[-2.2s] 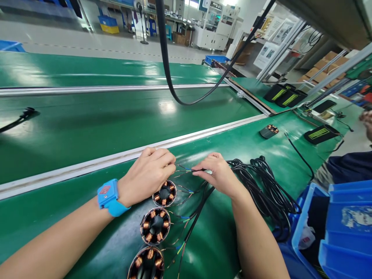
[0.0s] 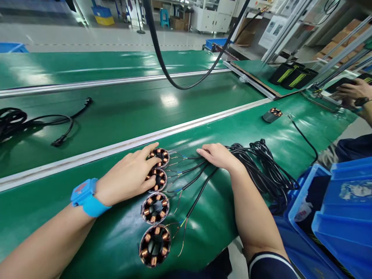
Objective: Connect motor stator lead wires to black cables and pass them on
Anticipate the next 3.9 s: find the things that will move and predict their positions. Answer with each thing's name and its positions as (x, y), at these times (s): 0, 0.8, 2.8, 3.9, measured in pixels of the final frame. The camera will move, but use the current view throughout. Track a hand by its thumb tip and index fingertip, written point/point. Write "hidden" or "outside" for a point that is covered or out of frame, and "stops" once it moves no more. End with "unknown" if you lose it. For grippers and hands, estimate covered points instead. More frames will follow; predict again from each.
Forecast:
bundle of black power cables: (15, 124) (15, 124) hidden (122, 235)
left hand: (154, 173)/(161, 159) (57, 137)/(42, 134) unknown
right hand: (197, 149)/(206, 157) (200, 143)/(202, 146) (212, 118)/(186, 117) unknown

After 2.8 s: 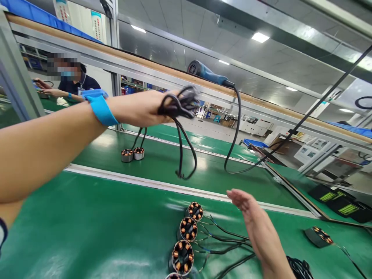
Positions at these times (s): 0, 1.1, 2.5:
bundle of black power cables: (177, 105) (214, 223) (316, 274)
pair of copper-wound motor stators: (133, 154) (146, 162) (214, 193)
left hand: (174, 115)/(186, 103) (146, 156)/(151, 158) (206, 199)/(208, 195)
right hand: (251, 199)/(234, 191) (228, 271)/(216, 217) (236, 209)/(228, 205)

